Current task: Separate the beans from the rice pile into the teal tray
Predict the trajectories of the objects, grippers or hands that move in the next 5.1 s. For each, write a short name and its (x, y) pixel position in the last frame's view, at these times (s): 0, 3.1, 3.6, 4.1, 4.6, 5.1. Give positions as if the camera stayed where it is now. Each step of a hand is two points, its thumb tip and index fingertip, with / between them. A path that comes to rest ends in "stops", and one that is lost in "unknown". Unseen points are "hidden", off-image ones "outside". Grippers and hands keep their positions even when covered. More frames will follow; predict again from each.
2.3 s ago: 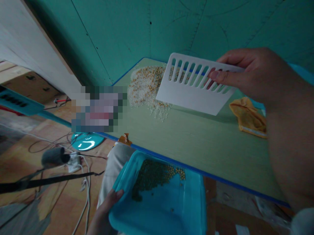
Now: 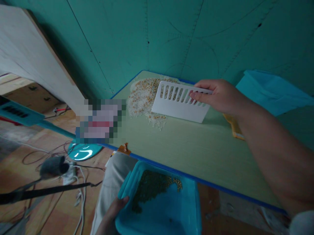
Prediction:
white slotted plastic scraper: (182, 102) (168, 123) (165, 126) (164, 128) (165, 129) (186, 122)
teal tray with beans: (160, 202) hidden hidden (145, 191) (147, 191) (150, 191)
small bunch of yellow beans: (157, 117) (147, 135) (145, 140) (144, 144) stops
right hand: (189, 96)/(189, 97) (175, 109)/(174, 108) (172, 112)/(172, 112) (171, 114)/(171, 114) (172, 115)/(172, 116) (192, 107)/(190, 108)

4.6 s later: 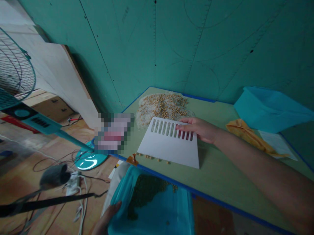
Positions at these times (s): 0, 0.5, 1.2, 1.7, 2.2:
white slotted plastic scraper: (171, 142) (190, 135) (187, 153) (185, 147) (183, 146)
right hand: (176, 128)/(177, 129) (195, 122)/(193, 123) (195, 144)/(193, 142) (192, 137)/(190, 137) (189, 136)/(188, 136)

